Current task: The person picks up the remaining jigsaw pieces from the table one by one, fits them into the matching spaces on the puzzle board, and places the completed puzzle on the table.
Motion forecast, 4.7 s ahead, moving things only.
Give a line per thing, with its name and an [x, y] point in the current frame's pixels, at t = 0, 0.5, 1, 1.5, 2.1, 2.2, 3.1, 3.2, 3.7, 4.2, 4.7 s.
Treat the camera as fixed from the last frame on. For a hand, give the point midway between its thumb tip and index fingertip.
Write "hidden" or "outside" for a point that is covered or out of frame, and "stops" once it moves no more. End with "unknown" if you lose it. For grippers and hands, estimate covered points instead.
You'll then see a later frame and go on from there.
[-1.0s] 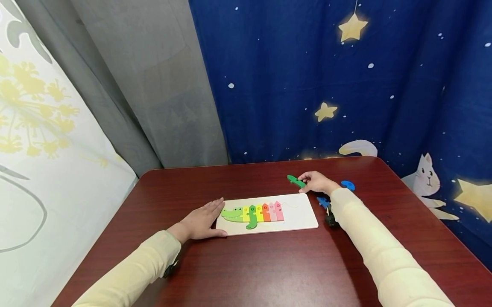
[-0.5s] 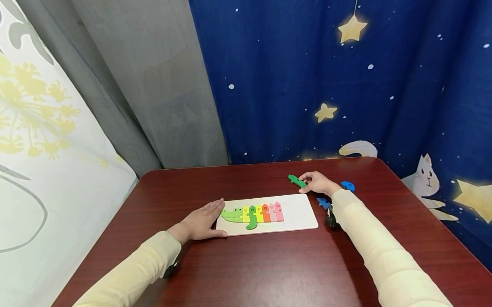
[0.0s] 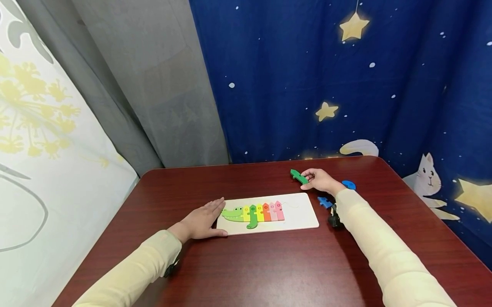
dark green puzzle piece: [299, 177] [299, 173] [299, 171] [299, 173] [299, 177] [298, 177] [295, 191] [295, 194] [293, 200] [290, 205] [288, 210]
right hand: [298, 182] [297, 178] [297, 177] [296, 178] [295, 183] [295, 184] [291, 198] [290, 200] [288, 207] [285, 213] [284, 217]

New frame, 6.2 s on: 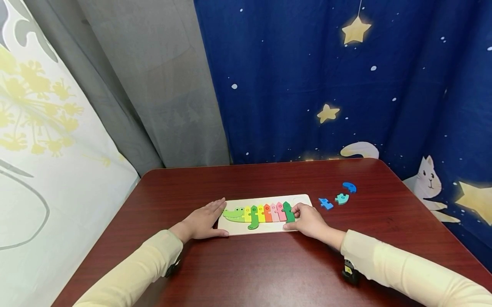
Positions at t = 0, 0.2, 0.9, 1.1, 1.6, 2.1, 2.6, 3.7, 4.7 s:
right hand: [284, 222] [284, 222] [284, 223] [284, 223] [284, 223] [285, 223] [285, 222] [294, 208] [309, 198]

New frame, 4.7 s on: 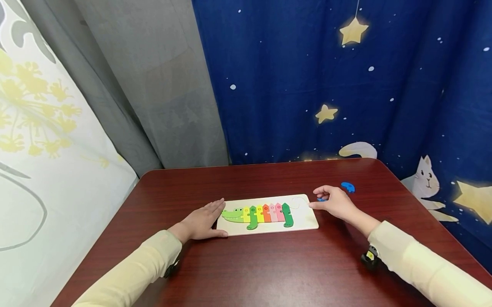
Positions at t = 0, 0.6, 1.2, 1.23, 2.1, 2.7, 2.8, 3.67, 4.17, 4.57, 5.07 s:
right hand: [308, 198] [317, 196] [320, 202] [320, 202] [323, 209] [323, 208] [322, 208] [322, 209] [322, 209] [322, 208] [321, 205]

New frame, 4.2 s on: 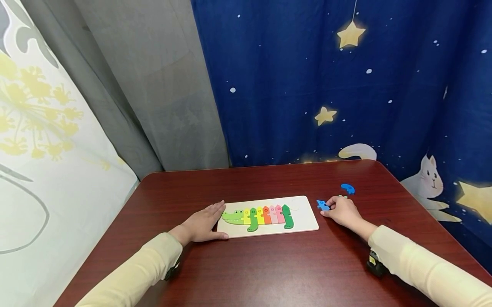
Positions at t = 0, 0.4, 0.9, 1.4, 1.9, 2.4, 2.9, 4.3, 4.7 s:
blue puzzle piece: [323, 206] [323, 204] [322, 201] [319, 199] [314, 200] [307, 204] [301, 208] [295, 212] [295, 213]
right hand: [322, 210] [322, 209] [321, 206] [317, 203] [312, 205] [305, 209] [299, 213] [293, 218] [293, 219]

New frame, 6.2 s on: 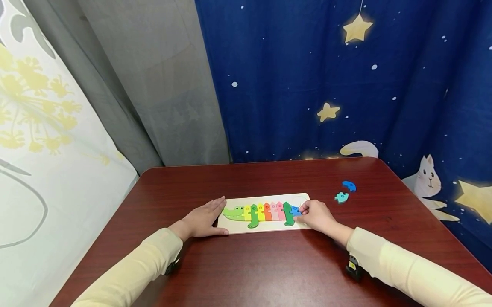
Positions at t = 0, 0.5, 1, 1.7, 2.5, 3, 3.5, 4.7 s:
right hand: [294, 217] [293, 217] [294, 217] [298, 210] [314, 199] [327, 195] [341, 192] [341, 199]

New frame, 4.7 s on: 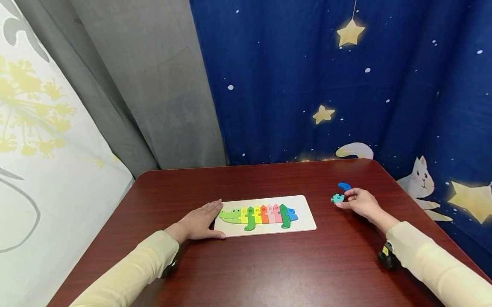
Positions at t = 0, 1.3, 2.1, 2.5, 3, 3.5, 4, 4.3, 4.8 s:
turquoise puzzle piece: [337, 199] [338, 199] [340, 197] [340, 196] [338, 194] [332, 192] [325, 193] [321, 196] [315, 199]
right hand: [338, 200] [335, 201] [337, 200] [338, 199] [335, 195] [329, 194] [322, 195] [317, 197] [311, 201]

